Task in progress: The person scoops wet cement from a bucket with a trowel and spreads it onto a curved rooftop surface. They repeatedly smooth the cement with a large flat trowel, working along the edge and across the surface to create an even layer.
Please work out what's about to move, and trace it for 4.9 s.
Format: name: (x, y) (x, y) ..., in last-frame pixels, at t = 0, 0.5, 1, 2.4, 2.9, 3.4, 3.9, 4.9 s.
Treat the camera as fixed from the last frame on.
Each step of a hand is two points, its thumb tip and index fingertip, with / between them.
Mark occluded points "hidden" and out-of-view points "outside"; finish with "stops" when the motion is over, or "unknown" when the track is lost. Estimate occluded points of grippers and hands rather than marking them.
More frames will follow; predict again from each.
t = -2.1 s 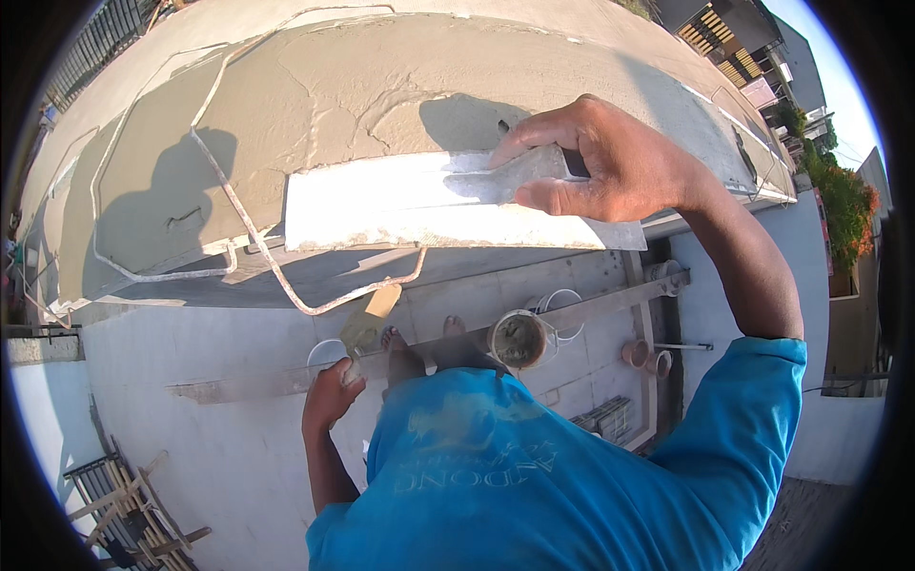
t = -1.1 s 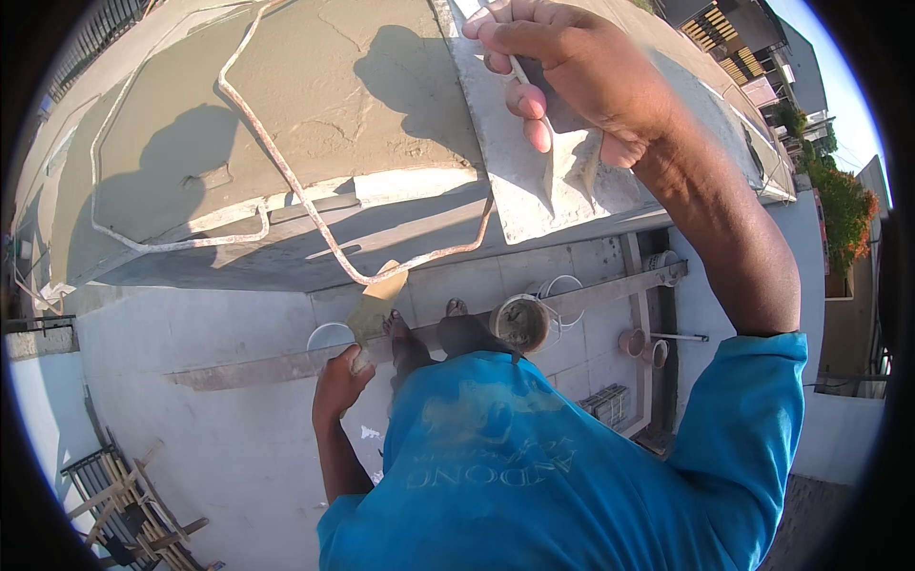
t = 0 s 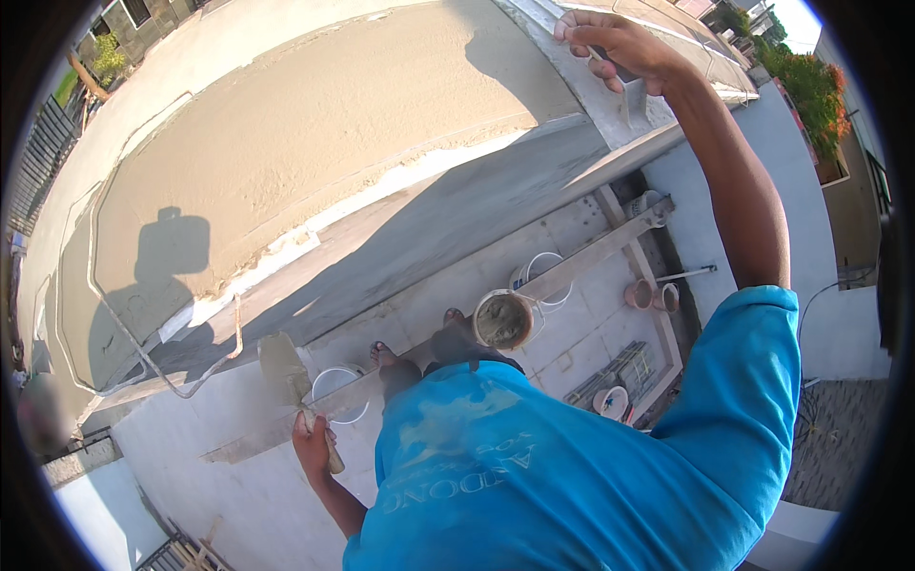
large flat rectangular finishing trowel: (593, 69) (649, 64) (676, 53) outside outside (200, 186) (242, 87) (122, 295)
wooden-handled scoop trowel: (292, 383) (246, 480) (214, 518) (140, 463) (179, 388) (171, 471) (179, 456) (191, 452)
bent rebar clamp: (129, 335) (129, 335) (129, 335) (260, 158) (406, 187) stops
left hand: (320, 414)/(320, 418) (257, 451)/(258, 447) (227, 461)/(220, 459) (271, 331)/(238, 371) (321, 329)/(286, 350) (225, 431)/(213, 448) (228, 431)/(221, 442) (239, 436)/(232, 444)
right hand: (569, 36)/(558, 42) (638, 41)/(628, 40) (666, 48)/(665, 51) outside unknown

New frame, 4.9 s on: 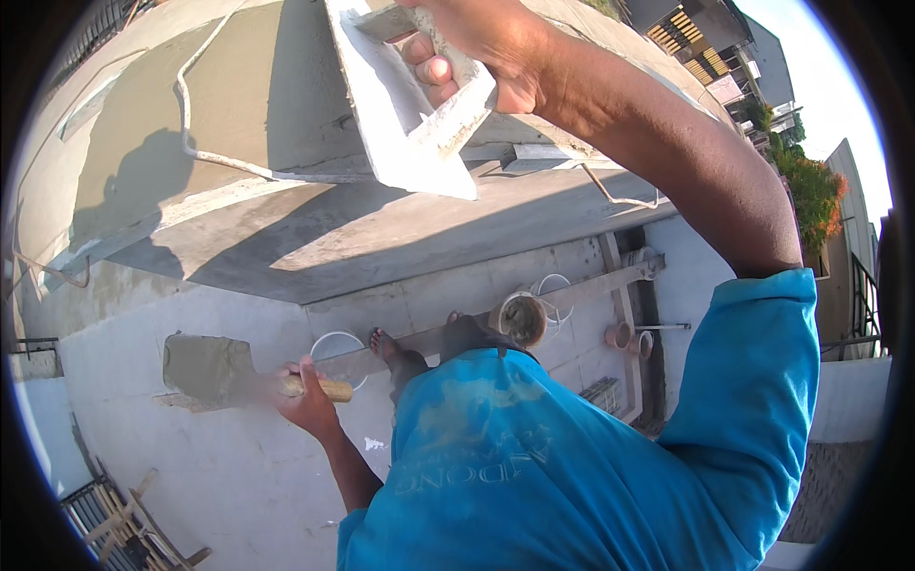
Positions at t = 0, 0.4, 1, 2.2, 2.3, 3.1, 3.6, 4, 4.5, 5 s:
large flat rectangular finishing trowel: (400, 86) (549, 16) (578, 63) (434, 153) (444, 182) (358, 79) (507, 86) (613, 100) (684, 111) (711, 117)
wooden-handled scoop trowel: (223, 371) (218, 385) (228, 381) (230, 395) (233, 395) (233, 390) (230, 378) (217, 380) (336, 403) (498, 311)
bent rebar clamp: (655, 197) (655, 197) (655, 197) (655, 197) (655, 197) (655, 197) (655, 197) (655, 197) (655, 197) (697, 145)
left hand: (305, 360)/(288, 370) (291, 366)/(280, 379) (302, 367)/(289, 380) (303, 372)/(294, 385) (304, 372)/(295, 384) (308, 363)/(294, 378) (310, 358)/(294, 371) (304, 357)/(289, 369) (458, 299)/(439, 311) (573, 203)/(557, 210)
right hand: (409, 6)/(387, 32) outside (558, 9)/(555, 35) (506, 146)/(482, 109) (522, 143)/(489, 105) (329, 10)/(310, 25) (495, 18)/(489, 30) (610, 53)/(604, 57) (707, 61)/(701, 61) (732, 94)/(722, 92)

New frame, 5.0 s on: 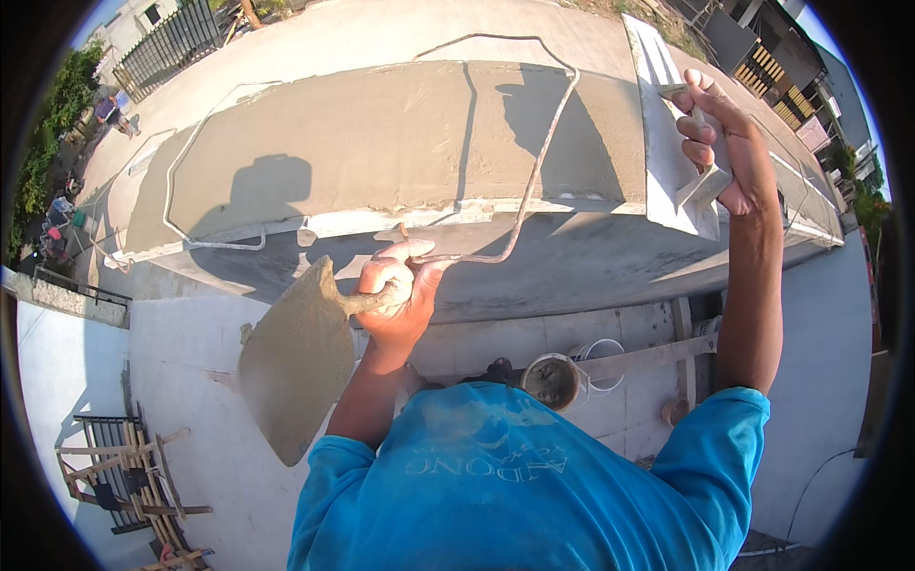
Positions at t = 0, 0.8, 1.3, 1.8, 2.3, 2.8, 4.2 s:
large flat rectangular finishing trowel: (669, 128) (457, 146) (605, 143) (697, 161) (748, 179) hidden (603, 358)
wooden-handled scoop trowel: (307, 345) (266, 315) (265, 353) (272, 357) (352, 357) (448, 315) (592, 320)
bent rebar clamp: (536, 171) (272, 202) (285, 185) (285, 185) (285, 185) (285, 185) hidden
left hand: (443, 263)/(405, 269) (391, 270)/(367, 272) (354, 305)/(342, 308) (339, 327)/(336, 331) (377, 390)/(370, 396) (435, 363)/(421, 354) (566, 364)/(570, 346)
right hand: (692, 82)/(680, 86) (424, 97)/(423, 102) (595, 109)/(587, 95) (699, 129)/(693, 131) (748, 159)/(741, 158) (827, 204)/(835, 196) (588, 369)/(584, 375)

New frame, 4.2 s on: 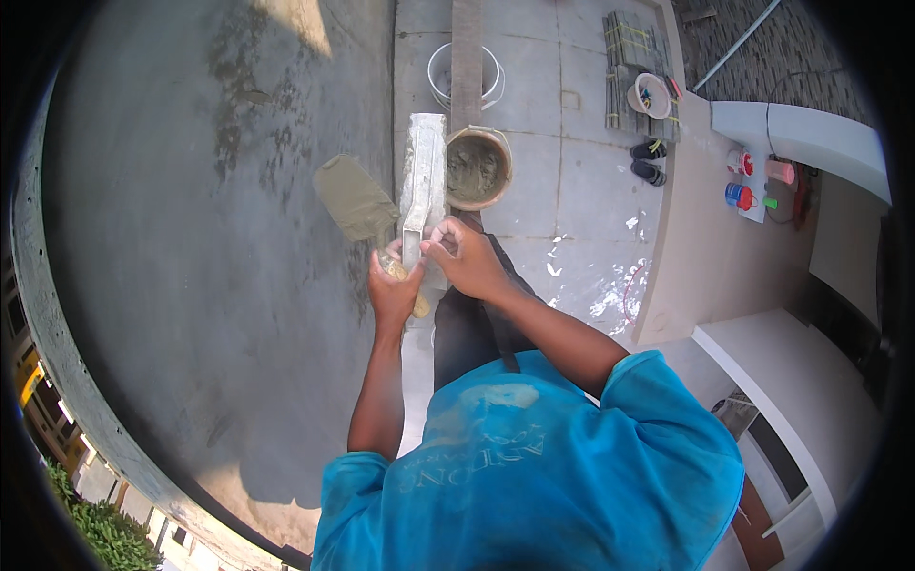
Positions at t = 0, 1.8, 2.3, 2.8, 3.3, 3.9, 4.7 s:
large flat rectangular finishing trowel: (422, 193) (439, 18) outside outside outside outside hidden
wooden-handled scoop trowel: (362, 210) outside outside outside outside outside hidden
tan bucket of wet cement: (475, 168) (601, 84) (533, 5) outside outside outside outside
left hand: (423, 262)/(399, 245) (360, 54)/(350, 37) (348, 16)/outside outside outside outside unknown
right hand: (432, 240)/(442, 238) (632, 87)/(630, 96) outside/(560, 2) outside outside outside unknown

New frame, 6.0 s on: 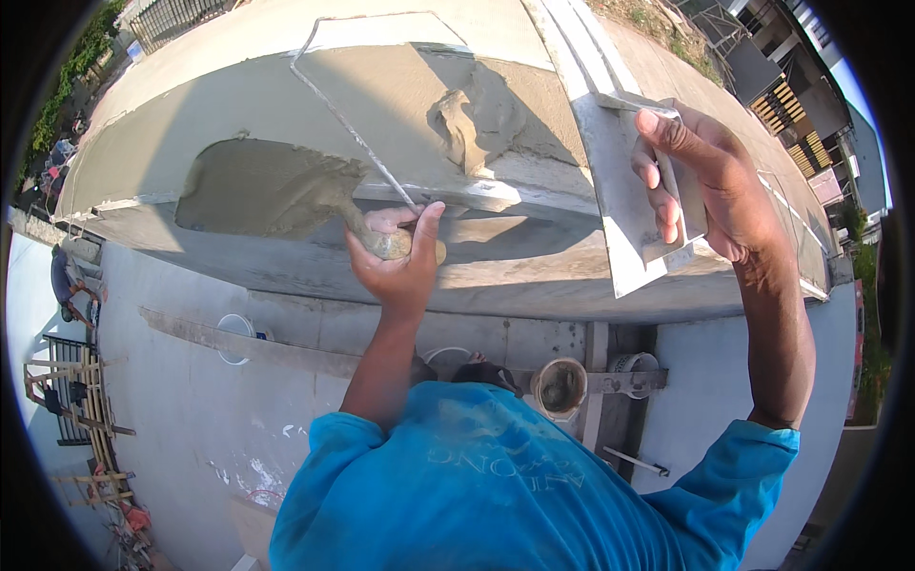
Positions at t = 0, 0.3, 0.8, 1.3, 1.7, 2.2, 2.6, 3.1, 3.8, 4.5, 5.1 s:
large flat rectangular finishing trowel: (615, 143) (552, 147) (535, 110) (562, 129) (555, 140) (524, 114) (608, 130) (478, 141) (559, 149) (654, 149) (355, 159)
wooden-handled scoop trowel: (283, 193) (279, 243) (236, 261) (234, 256) (234, 255) (231, 260) (228, 270) (236, 260) (234, 269) (270, 273) (246, 329)
left hand: (431, 210)/(386, 217) (401, 266)/(361, 268) (342, 283)/(305, 284) (330, 282)/(297, 281) (322, 284)/(293, 283) (319, 286)/(288, 286) (314, 293)/(284, 295) (321, 294)/(292, 292) (323, 301)/(292, 301) (315, 322)/(301, 326) (288, 364)/(274, 366)
right hand: (646, 111)/(643, 150) (628, 211)/(645, 181) (558, 115)/(590, 102) (577, 99)/(593, 124) (572, 113)/(600, 133) (524, 93)/(559, 101) (607, 97)/(613, 116) (470, 81)/(478, 117) (563, 99)/(567, 124) (681, 123)/(675, 142) (406, 219)/(369, 171)

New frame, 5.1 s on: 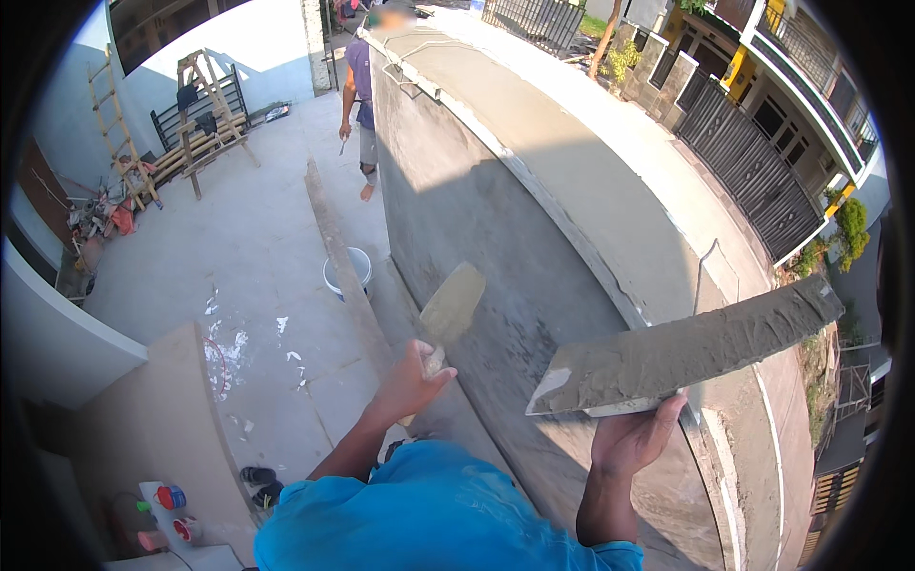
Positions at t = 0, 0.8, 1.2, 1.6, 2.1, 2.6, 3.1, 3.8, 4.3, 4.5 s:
large flat rectangular finishing trowel: (686, 350) (397, 341) (420, 333) (441, 343) (387, 326) (359, 238) (412, 226) (502, 320) (520, 309) (525, 311)
wooden-handled scoop trowel: (449, 314) (460, 353) (451, 345) (481, 338) (535, 329) (508, 382) (521, 372) (640, 351) (711, 468) (699, 484)
left hand: (449, 370)/(432, 355) (404, 391)/(426, 382) (419, 401)/(437, 368) (419, 404)/(442, 368) (398, 381)/(402, 356) (394, 287)/(390, 264) (419, 282)/(426, 253) (501, 318)/(506, 291) (528, 340)/(541, 318) (533, 346)/(548, 327)
right hand: (684, 407)/(678, 358) (426, 346)/(414, 337) (460, 372)/(440, 382) (458, 372)/(445, 370) (517, 394)/(524, 376) (527, 436)/(537, 419) (539, 425)/(550, 415) (610, 464)/(636, 432) (708, 526)/(685, 524) (696, 551)/(667, 551)

